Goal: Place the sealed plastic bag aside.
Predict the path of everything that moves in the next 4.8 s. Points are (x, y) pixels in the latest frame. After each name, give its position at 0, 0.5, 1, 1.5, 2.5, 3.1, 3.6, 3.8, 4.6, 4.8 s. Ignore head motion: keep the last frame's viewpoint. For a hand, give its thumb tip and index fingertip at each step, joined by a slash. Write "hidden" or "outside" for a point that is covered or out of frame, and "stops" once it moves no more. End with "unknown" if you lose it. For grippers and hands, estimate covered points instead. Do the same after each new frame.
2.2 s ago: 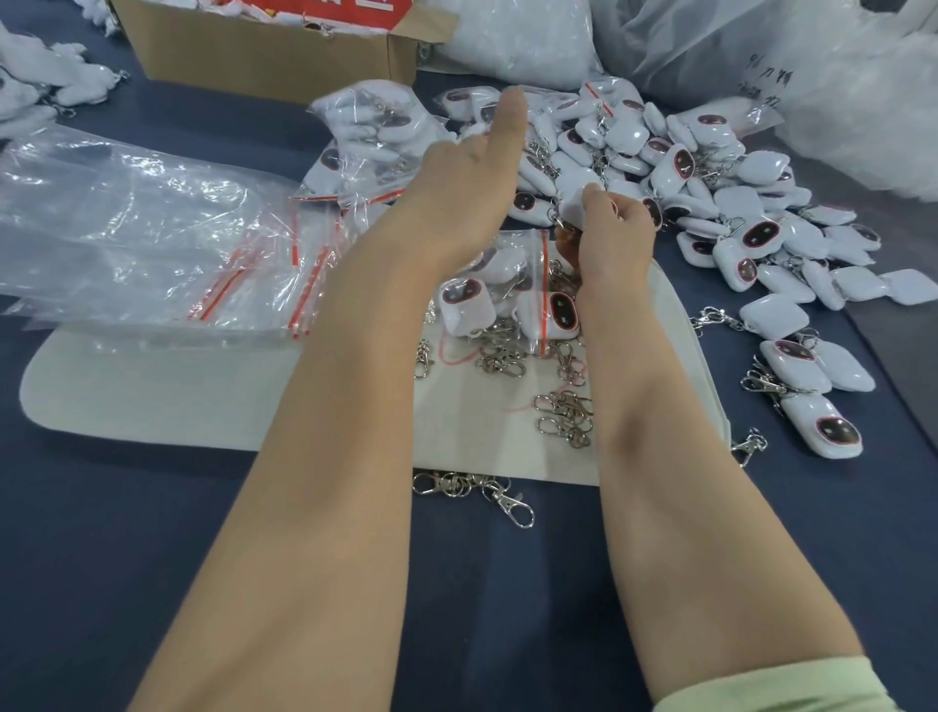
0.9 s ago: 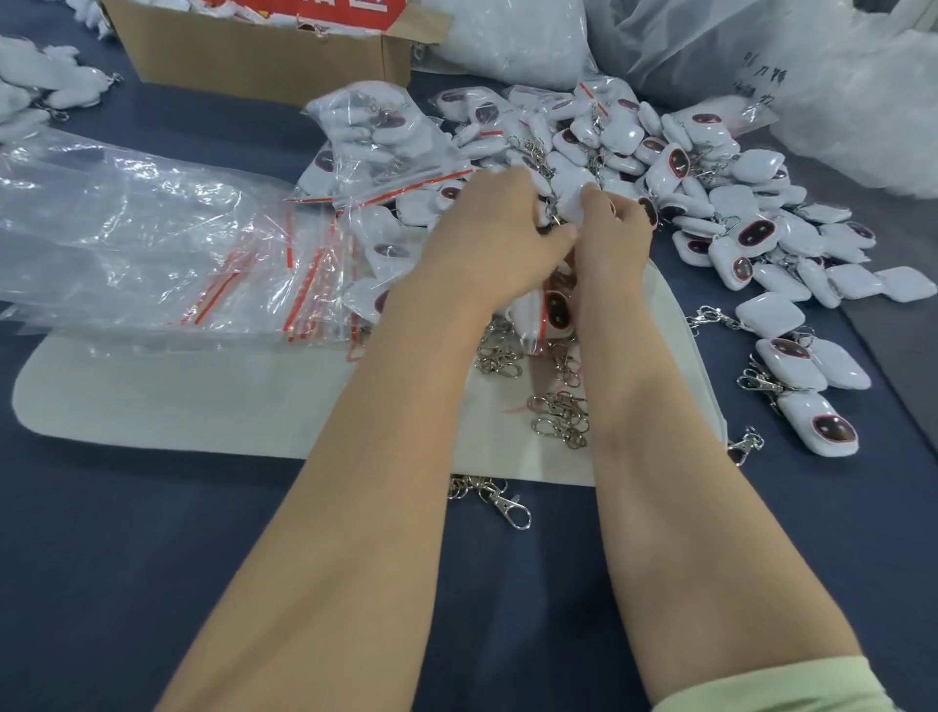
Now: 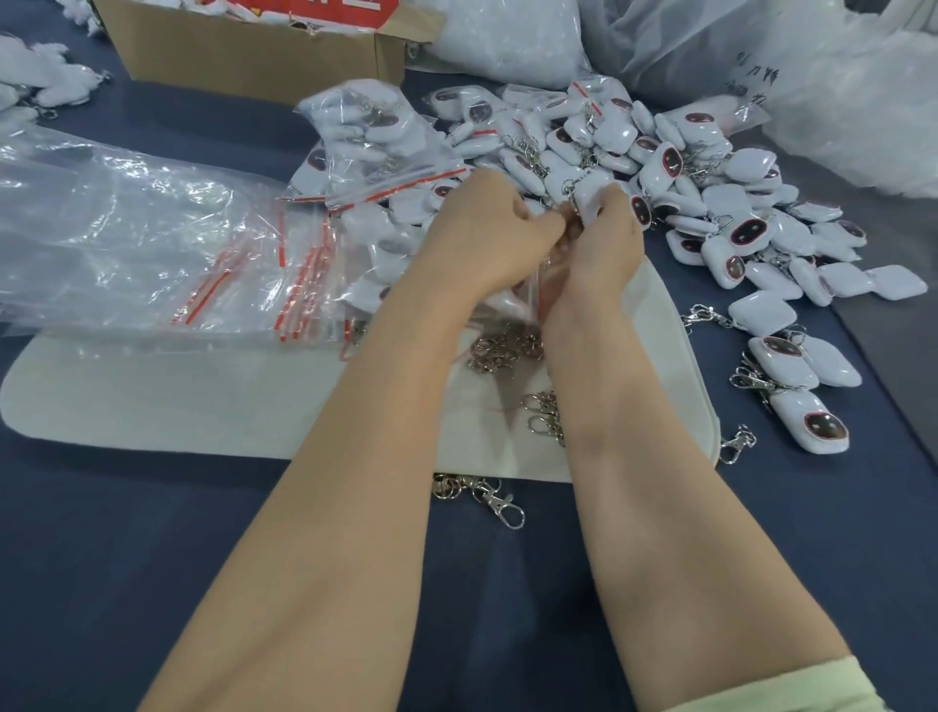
clear zip bag of white keychains: (516, 294) (471, 184) (507, 225) (414, 294) (411, 296) (406, 289) (403, 281) (408, 296) (414, 299) (414, 300)
white keychain with dark oval face: (594, 195) (623, 206) (577, 195) (585, 204) (558, 193) (518, 188) hidden hidden hidden hidden
left hand: (546, 226)/(531, 252) (453, 84)/(454, 113) (512, 154)/(507, 188) (520, 227)/(505, 248) (518, 221)/(495, 236) (501, 193)/(495, 227) (510, 163)/(509, 183) (523, 185)/(517, 207) (533, 228)/(520, 243) (530, 228)/(519, 245)
right hand: (587, 199)/(583, 199) (621, 203)/(617, 194) (568, 194)/(573, 199) (584, 185)/(575, 194) (543, 216)/(537, 191) (517, 189)/(550, 178) (504, 221)/(482, 219) (577, 200)/(557, 185) (584, 194)/(592, 193) (534, 213)/(551, 216)

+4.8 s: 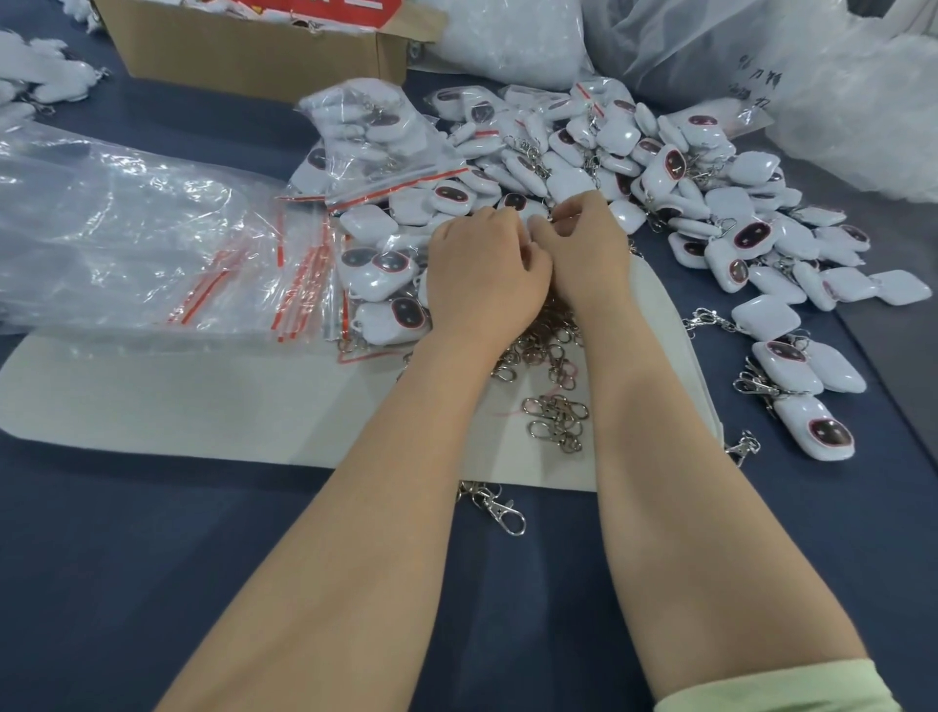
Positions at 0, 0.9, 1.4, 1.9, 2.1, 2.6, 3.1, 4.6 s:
clear zip bag of white keychains: (415, 301) (415, 301) (416, 301) (417, 301) (417, 300) (416, 301) (417, 301) (403, 277)
white keychain with dark oval face: (563, 226) (555, 257) (575, 210) (563, 164) (564, 170) (573, 187) (564, 189) hidden
left hand: (532, 229)/(521, 246) (525, 220)/(519, 241) (532, 223)/(525, 242) (532, 222)/(525, 241) (533, 223)/(525, 241) (533, 224)/(525, 240) (532, 222)/(522, 241) (518, 152)/(524, 185)
right hand: (537, 214)/(553, 217) (550, 245)/(540, 254) (591, 176)/(558, 207) (566, 173)/(562, 189) (558, 177)/(559, 173) (554, 184)/(554, 183) (554, 178)/(545, 181) (518, 215)/(497, 206)

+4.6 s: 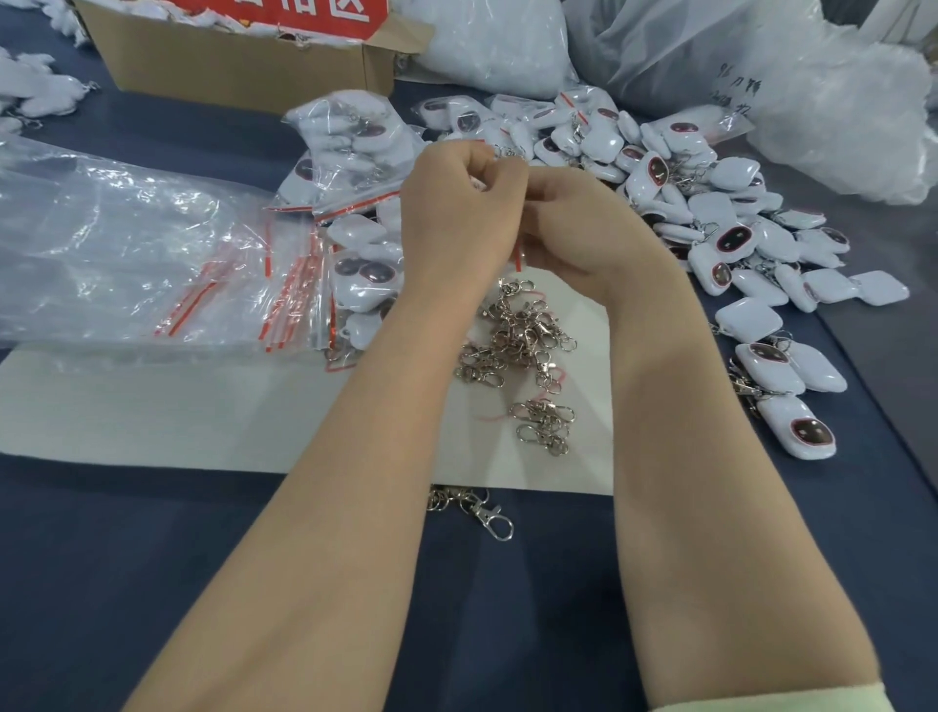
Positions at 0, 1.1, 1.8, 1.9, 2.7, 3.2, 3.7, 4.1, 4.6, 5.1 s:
clear zip bag of white keychains: (388, 286) (393, 311) (394, 310) (395, 310) (393, 311) (395, 310) (395, 310) (387, 295) (483, 256) (470, 208)
white keychain with dark oval face: (557, 196) (557, 196) (579, 196) (585, 197) (548, 209) (557, 197) (519, 138) (521, 183) hidden hidden
left hand: (499, 162)/(506, 194) (497, 217)/(490, 242) (494, 219)/(489, 247) (494, 220)/(489, 247) (495, 219)/(490, 247) (508, 221)/(497, 244) (509, 219)/(497, 259) (482, 197)/(490, 233) (488, 153)/(506, 176) (450, 101)/(469, 140)
right hand: (501, 223)/(481, 215) (508, 263)/(518, 224) (576, 186)/(567, 193) (599, 179)/(565, 191) (548, 192)/(534, 200) (548, 213)/(533, 192) (519, 128)/(517, 130) (516, 166)/(555, 161) (504, 186)/(514, 217) (520, 149)/(499, 161)

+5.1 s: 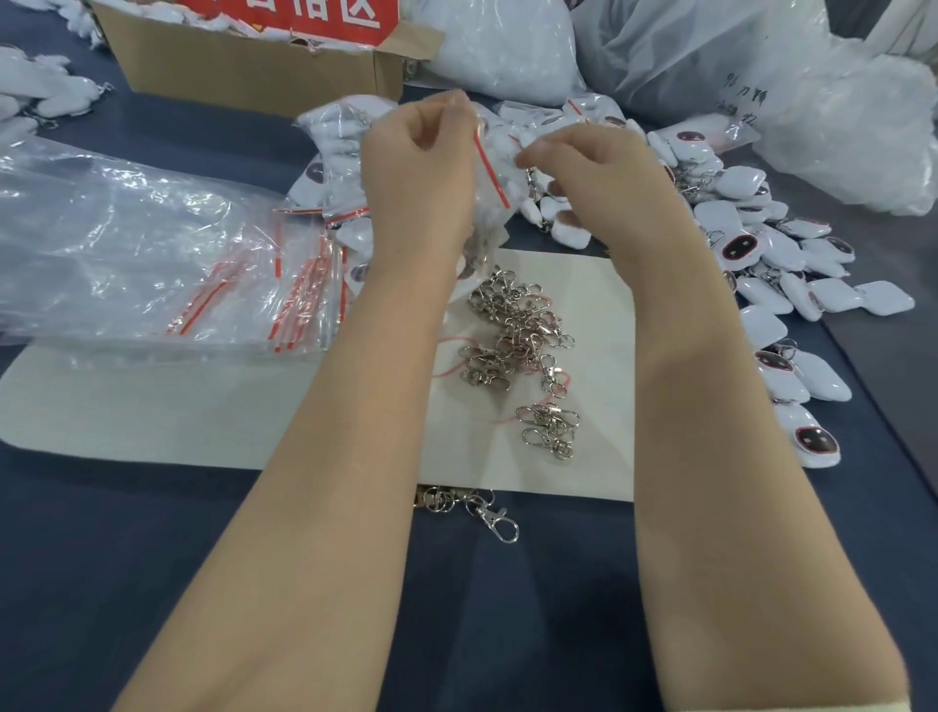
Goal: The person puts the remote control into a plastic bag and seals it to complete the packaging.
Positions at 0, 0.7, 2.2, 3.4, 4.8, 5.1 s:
clear zip bag of white keychains: (481, 213) (515, 221) (515, 288) (515, 303) stops
left hand: (464, 108)/(482, 146) (481, 99)/(501, 164) (455, 180)/(469, 193) (473, 221)/(472, 228) (489, 219)/(482, 223) (486, 225)/(486, 225)
right hand: (531, 155)/(510, 167) (582, 123)/(572, 105) (527, 176)/(522, 202) (500, 223)/(499, 239) stops

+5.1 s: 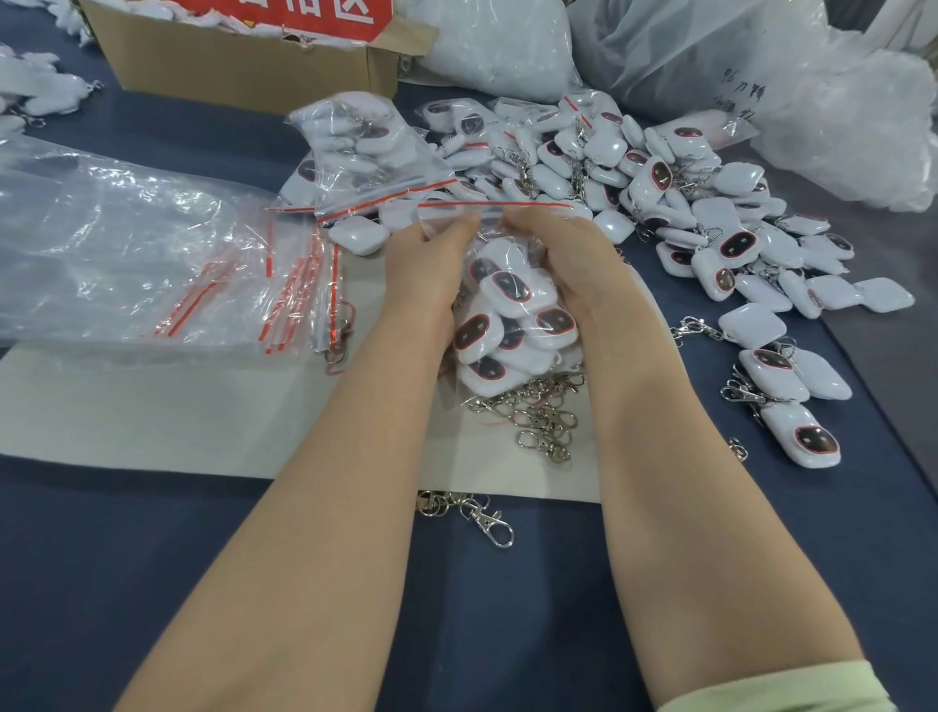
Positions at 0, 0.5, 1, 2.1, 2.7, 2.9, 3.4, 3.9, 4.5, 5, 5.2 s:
left hand: (480, 223)/(480, 224) (484, 220)/(481, 224) (479, 217)/(468, 223) (467, 211)/(466, 217) (464, 212)/(461, 220) (463, 215)/(460, 219) (472, 217)/(469, 219) (465, 209)/(462, 216) (458, 209)/(466, 221) (450, 211)/(457, 225) (468, 207)/(470, 221)
right hand: (494, 219)/(493, 236) (493, 224)/(491, 237) (492, 226)/(486, 240) (516, 210)/(518, 216) (523, 196)/(519, 225) (522, 192)/(507, 225) (499, 207)/(496, 221) (494, 219)/(494, 232) (486, 217)/(480, 233) (487, 216)/(484, 240) (491, 218)/(487, 242)

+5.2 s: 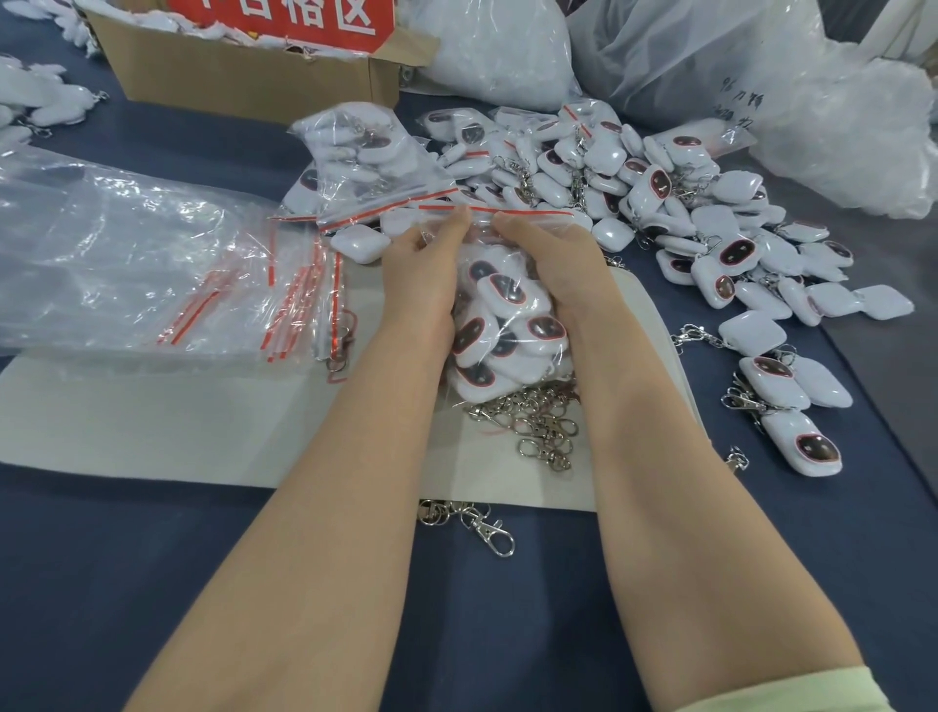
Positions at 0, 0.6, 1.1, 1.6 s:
right hand: (493, 226)/(488, 251) (490, 230)/(481, 245) (496, 220)/(498, 234) (500, 222)/(505, 228)

